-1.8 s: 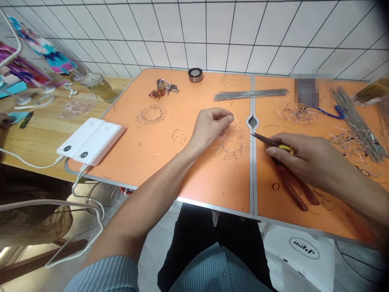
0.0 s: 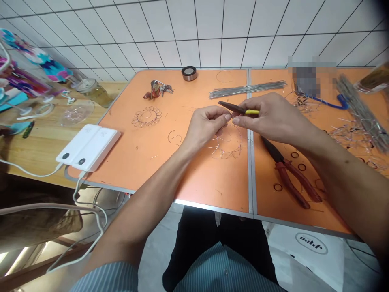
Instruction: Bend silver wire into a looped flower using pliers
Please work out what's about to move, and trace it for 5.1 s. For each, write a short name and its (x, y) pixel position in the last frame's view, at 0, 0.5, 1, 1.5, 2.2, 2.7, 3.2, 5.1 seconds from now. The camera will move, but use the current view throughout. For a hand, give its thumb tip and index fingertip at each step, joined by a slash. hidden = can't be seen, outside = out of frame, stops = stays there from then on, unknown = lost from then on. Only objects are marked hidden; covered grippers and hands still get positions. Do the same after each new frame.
silver wire looped flower: (229, 140) (232, 138) (232, 135) (231, 132) (235, 135) (233, 134) (231, 134) (227, 125)
yellow-handled needle-nose pliers: (244, 111) (249, 110) (251, 110) (264, 108) (260, 102) (257, 105) (255, 106) (272, 104)
left hand: (238, 113)/(230, 120) (240, 115)/(232, 118) (235, 120)/(231, 117) (231, 120)/(229, 116) (231, 116)/(231, 115) (230, 116)/(232, 114) (231, 120)/(232, 117) (229, 110)/(219, 107)
right hand: (230, 118)/(235, 123) (236, 118)/(240, 122) (238, 119)/(243, 124) (249, 116)/(260, 124) (244, 111)/(252, 119) (243, 113)/(253, 120) (239, 113)/(247, 122) (258, 110)/(258, 115)

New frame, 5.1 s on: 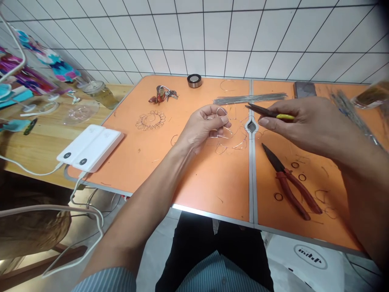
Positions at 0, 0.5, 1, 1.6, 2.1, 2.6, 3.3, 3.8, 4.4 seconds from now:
silver wire looped flower: (230, 133) (230, 132) (230, 132) (229, 140) (227, 148) stops
yellow-handled needle-nose pliers: (275, 115) (267, 129) (265, 130) (259, 136) (256, 140) (257, 128) (252, 130) stops
left hand: (233, 119)/(223, 116) (231, 116)/(220, 114) (232, 118)/(222, 116) (228, 116)/(221, 116) (236, 129)/(232, 131) (230, 125)/(227, 129) (227, 125)/(224, 128) stops
right hand: (261, 120)/(260, 125) (252, 133)/(269, 144) (248, 132)/(270, 143) (242, 139)/(260, 148) (235, 140)/(254, 149) (246, 129)/(249, 132) (242, 133)/(248, 135) stops

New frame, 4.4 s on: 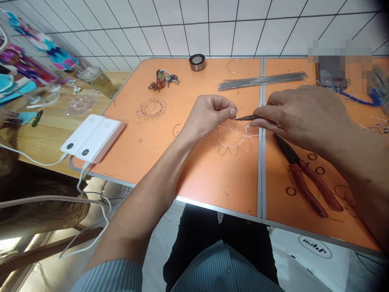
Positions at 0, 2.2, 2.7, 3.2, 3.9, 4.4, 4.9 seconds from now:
silver wire looped flower: (233, 135) (233, 139) (233, 128) (240, 125) (234, 125) stops
yellow-handled needle-nose pliers: (263, 117) (260, 127) (291, 129) (277, 155) stops
left hand: (234, 112)/(235, 115) (236, 117)/(238, 119) (233, 107)/(233, 107) (245, 101)/(236, 105) (240, 85)/(231, 90) (237, 103)/(227, 109) (239, 107)/(234, 113)
right hand: (251, 121)/(257, 126) (246, 126)/(267, 138) (275, 131)/(288, 135) (269, 125)/(267, 131) (245, 108)/(239, 116) (249, 106)/(238, 112) (251, 100)/(242, 108)

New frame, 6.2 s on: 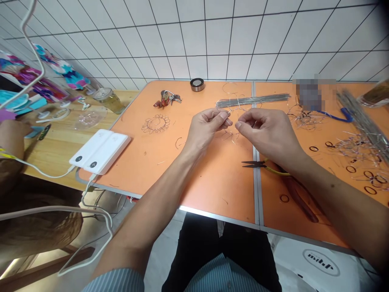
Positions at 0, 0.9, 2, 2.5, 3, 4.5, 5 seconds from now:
silver wire looped flower: (233, 126) (235, 121) (230, 133) (233, 130) (234, 133) (236, 140) (237, 141)
left hand: (234, 107)/(229, 116) (238, 110)/(233, 117) (231, 117)/(228, 120) (231, 112)/(221, 119) (236, 116)/(224, 124) (240, 122)/(229, 128) (242, 123)/(229, 130)
right hand: (240, 125)/(239, 130) (240, 120)/(235, 126) (235, 127)/(232, 132) (241, 112)/(240, 111) (239, 119)/(238, 123) (233, 111)/(229, 126) (238, 106)/(229, 128)

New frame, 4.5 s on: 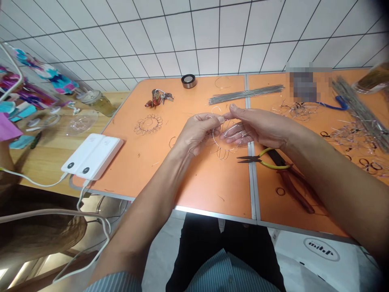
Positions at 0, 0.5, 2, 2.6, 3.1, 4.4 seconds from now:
left hand: (231, 117)/(221, 124) (233, 118)/(221, 126) (237, 123)/(225, 129) (232, 126)/(226, 124) (227, 126)/(227, 127) (229, 127)/(225, 128)
right hand: (224, 106)/(221, 122) (228, 100)/(221, 124) (227, 132)/(230, 115) (225, 129)/(229, 115) (230, 131)/(229, 118) (227, 131)/(230, 117)

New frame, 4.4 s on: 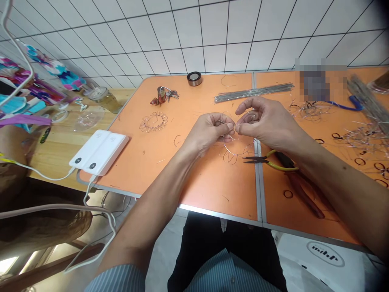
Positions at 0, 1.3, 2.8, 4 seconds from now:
left hand: (236, 127)/(232, 128) (232, 118)/(224, 119) (239, 123)/(233, 128) (238, 121)/(230, 126)
right hand: (234, 131)/(238, 116) (236, 122)/(238, 115) (237, 126)/(235, 124) (252, 116)/(250, 109)

